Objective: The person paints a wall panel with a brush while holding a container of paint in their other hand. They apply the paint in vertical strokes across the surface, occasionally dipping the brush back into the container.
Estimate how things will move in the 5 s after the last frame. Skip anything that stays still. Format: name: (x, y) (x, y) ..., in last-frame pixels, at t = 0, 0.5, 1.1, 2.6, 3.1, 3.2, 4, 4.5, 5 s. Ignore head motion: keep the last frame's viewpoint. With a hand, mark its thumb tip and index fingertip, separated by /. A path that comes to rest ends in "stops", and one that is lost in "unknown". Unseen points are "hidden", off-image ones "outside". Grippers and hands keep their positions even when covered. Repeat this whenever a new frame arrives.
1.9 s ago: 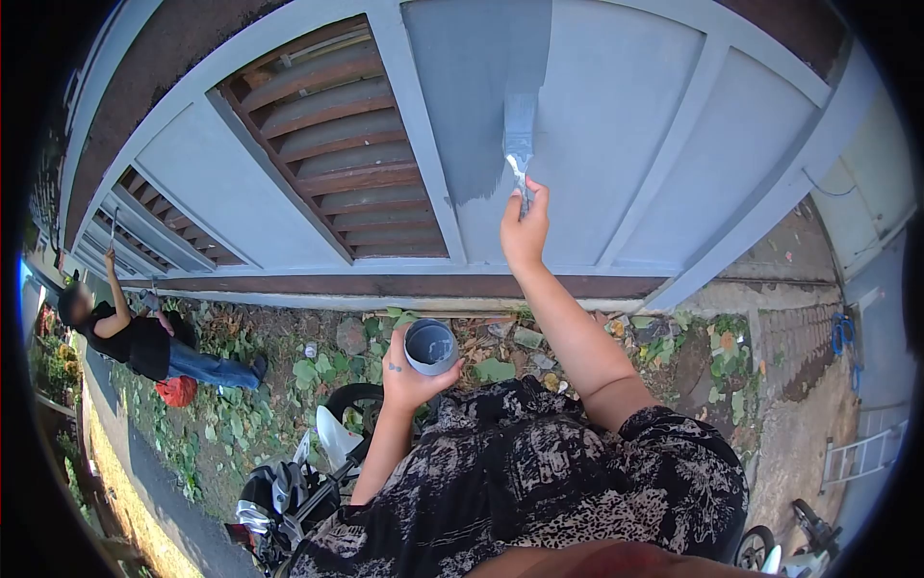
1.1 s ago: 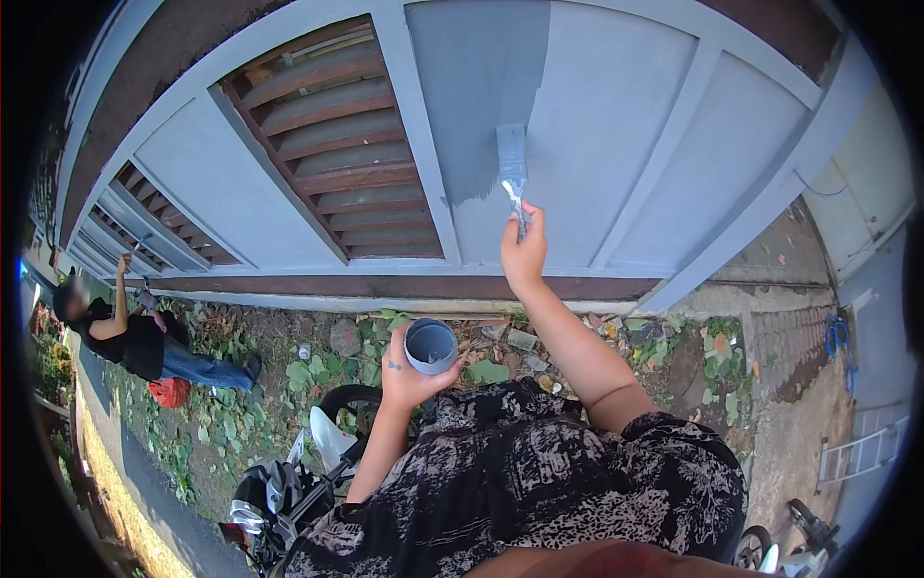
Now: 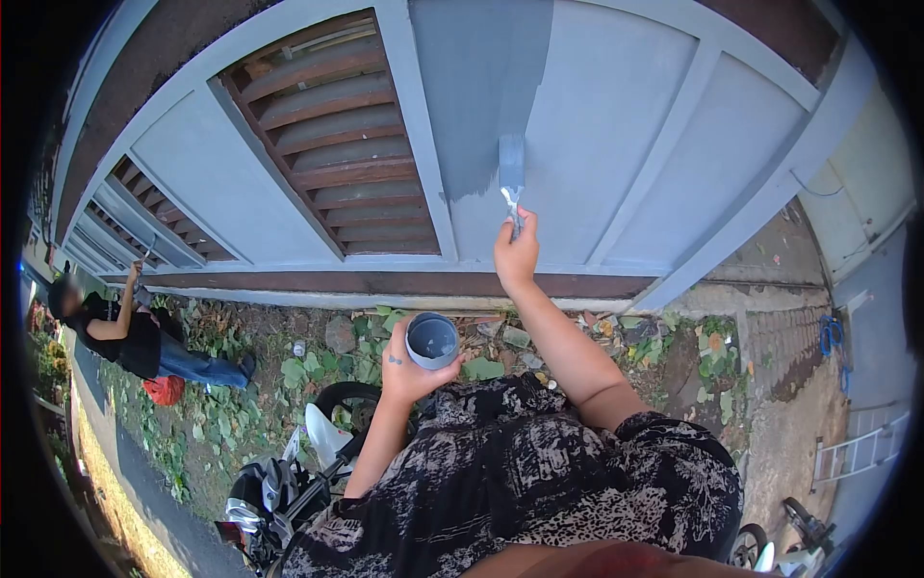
paint-covered flat paintbrush: (511, 189) (520, 200) (571, 75) (566, 80) (567, 73) (570, 71) (562, 68) (562, 80) (546, 150)
right hand: (508, 219)/(517, 208) (517, 232)/(525, 222) (567, 113)/(574, 102) (563, 116)/(568, 105) (564, 111)/(571, 99) (566, 109)/(573, 98) (560, 105)/(565, 95) (558, 116)/(563, 107) (541, 181)/(549, 173)

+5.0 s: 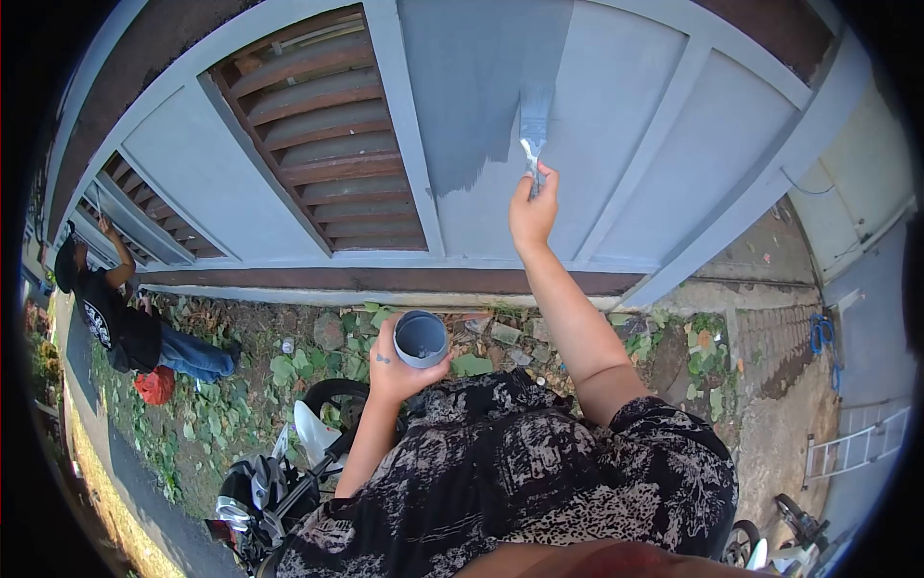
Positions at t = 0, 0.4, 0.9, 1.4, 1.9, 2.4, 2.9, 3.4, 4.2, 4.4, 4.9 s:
paint-covered flat paintbrush: (533, 143) (528, 167) (529, 151) (540, 138) (529, 160) (518, 193) (536, 166) (526, 208) (513, 206) (515, 210) (579, 102)
right hand: (527, 174)/(536, 166) (525, 200)/(533, 189) (526, 183)/(535, 174) (535, 170)/(544, 161) (524, 195)/(535, 184) (517, 220)/(526, 212) (532, 196)/(542, 188) (523, 234)/(533, 226) (513, 229)/(521, 223) (514, 237)/(523, 231) (578, 142)/(582, 130)

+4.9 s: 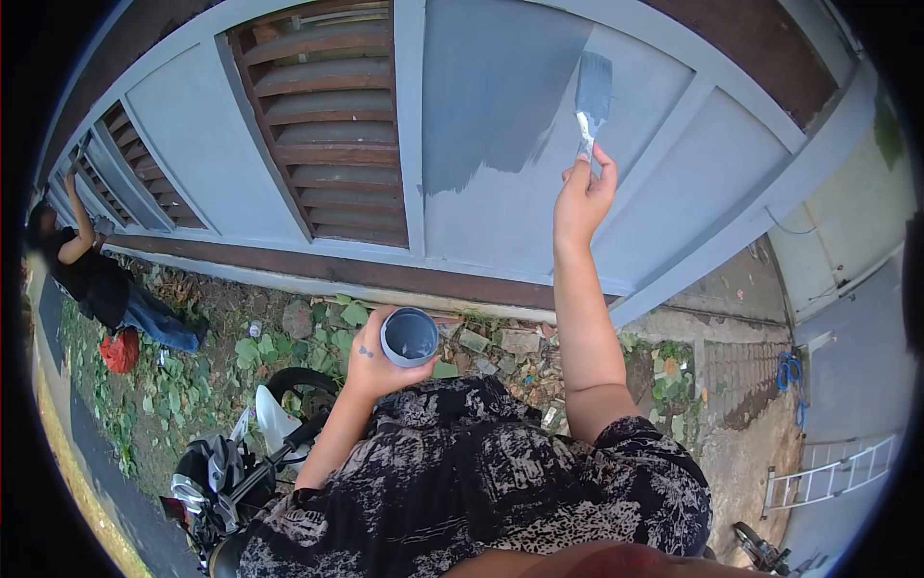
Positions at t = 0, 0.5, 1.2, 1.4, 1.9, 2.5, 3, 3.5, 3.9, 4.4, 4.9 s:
paint-covered flat paintbrush: (589, 118) (598, 87) (596, 90) (600, 88) (596, 90) (598, 91) (600, 93) (611, 90) (596, 88) (626, 88) (614, 87)
small round container of gray paint: (409, 337) (408, 336) (413, 330) (413, 331) (409, 334) (408, 337) (426, 343) (467, 324) (470, 325) (463, 329) (463, 333)
left hand: (434, 358)/(400, 313) (437, 354)/(402, 311) (441, 350)/(406, 303) (441, 350)/(405, 305) (438, 353)/(401, 308) (439, 355)/(403, 313) (454, 361)/(420, 315) (486, 346)/(462, 292) (487, 346)/(464, 296) (482, 349)/(459, 298) (482, 352)/(458, 303)
right hand: (582, 156)/(587, 146) (592, 121)/(597, 113) (591, 124)/(595, 116) (594, 121)/(600, 112) (590, 123)/(595, 116) (591, 122)/(596, 116) (599, 130)/(603, 118) (613, 127)/(614, 114) (596, 126)/(600, 113) (625, 124)/(627, 114) (611, 125)/(616, 113)

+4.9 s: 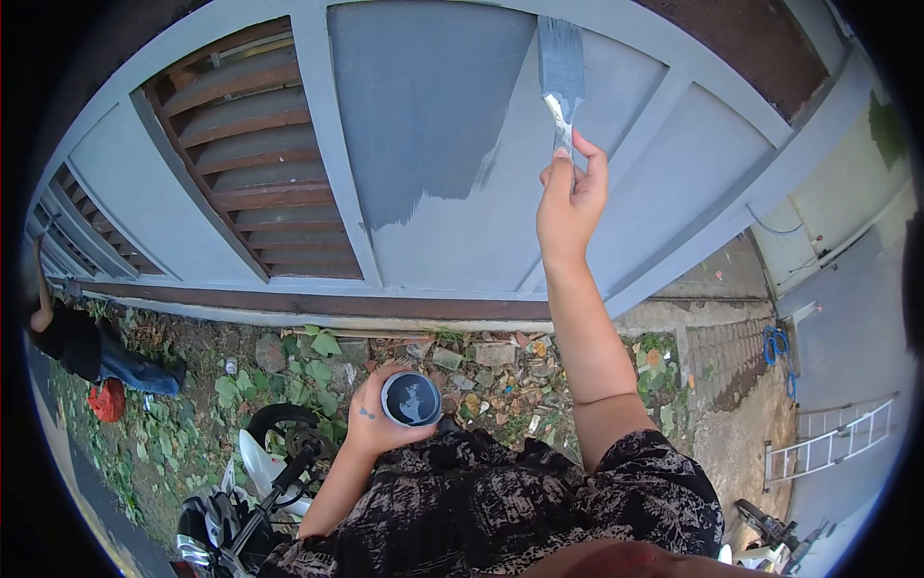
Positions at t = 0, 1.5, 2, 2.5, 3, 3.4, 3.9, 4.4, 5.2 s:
paint-covered flat paintbrush: (562, 101) (551, 98) (535, 96) (574, 108) (549, 122) (549, 115) (557, 108) (537, 142) (553, 132)
small round container of gray paint: (410, 400) (400, 416) (408, 410) (393, 372) (394, 367) (396, 365) (393, 368) (390, 370) (385, 378)
left hand: (434, 417)/(401, 370) (425, 432)/(387, 387) (434, 429)/(399, 382) (422, 393)/(383, 350) (425, 387)/(385, 345) (427, 386)/(386, 343) unknown
right hand: (559, 151)/(566, 134) (543, 144)/(551, 132) (532, 139)/(540, 126) (565, 151)/(571, 140) (545, 164)/(551, 153) (545, 157)/(550, 145) (551, 151)/(558, 139) (531, 182)/(537, 172) (540, 192)/(556, 178)

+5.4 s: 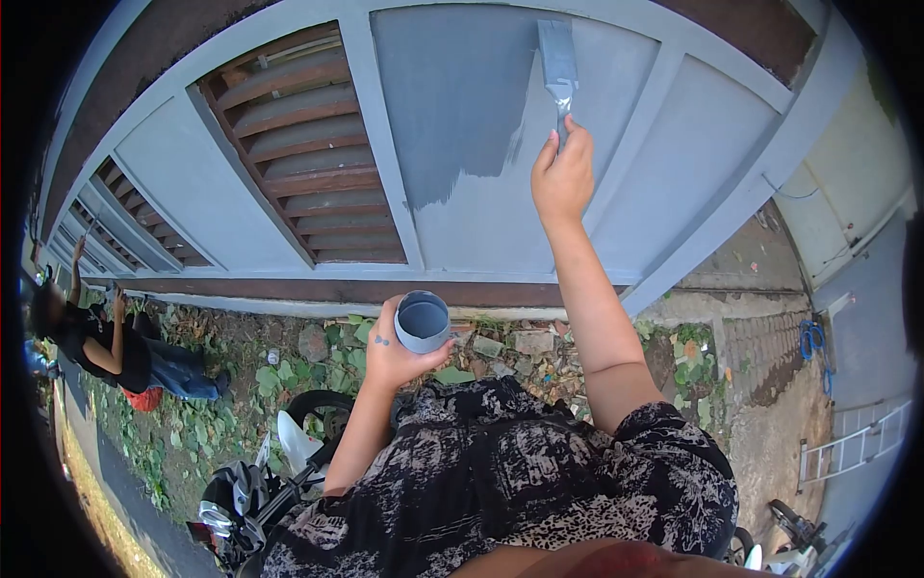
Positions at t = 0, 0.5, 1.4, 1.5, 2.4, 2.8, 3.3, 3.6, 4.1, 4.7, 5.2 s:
paint-covered flat paintbrush: (562, 87) (550, 96) (534, 158) (532, 166) (533, 202) (558, 121) (538, 156) (531, 190) (558, 177) (581, 85) (582, 89)
right hand: (553, 136)/(567, 122) (542, 138)/(554, 123) (526, 197)/(537, 180) (525, 203)/(535, 187) (525, 242)/(536, 226) (548, 163)/(560, 147) (531, 195)/(541, 179) (525, 226)/(534, 211) (549, 220)/(562, 204) (569, 128)/(584, 112) (568, 130)/(581, 112)

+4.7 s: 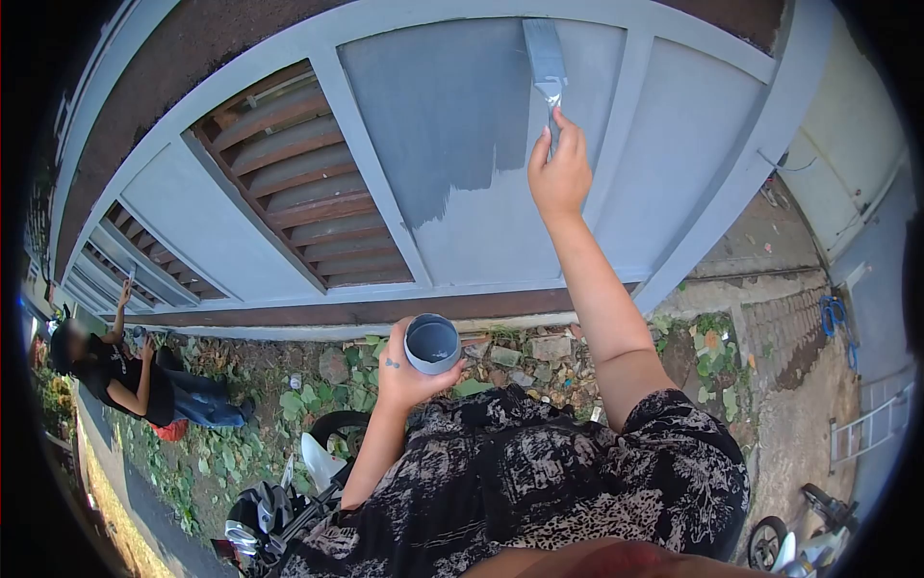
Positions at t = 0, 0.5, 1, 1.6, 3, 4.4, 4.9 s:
paint-covered flat paintbrush: (550, 87) (553, 91) (558, 88) (566, 86) (546, 159) (574, 295) (608, 306)
right hand: (545, 132)/(557, 113) (545, 134)/(554, 114) (551, 130)/(560, 111) (555, 127)/(564, 110) (546, 196)/(554, 179) (580, 289)/(579, 301) (609, 300)/(619, 308)

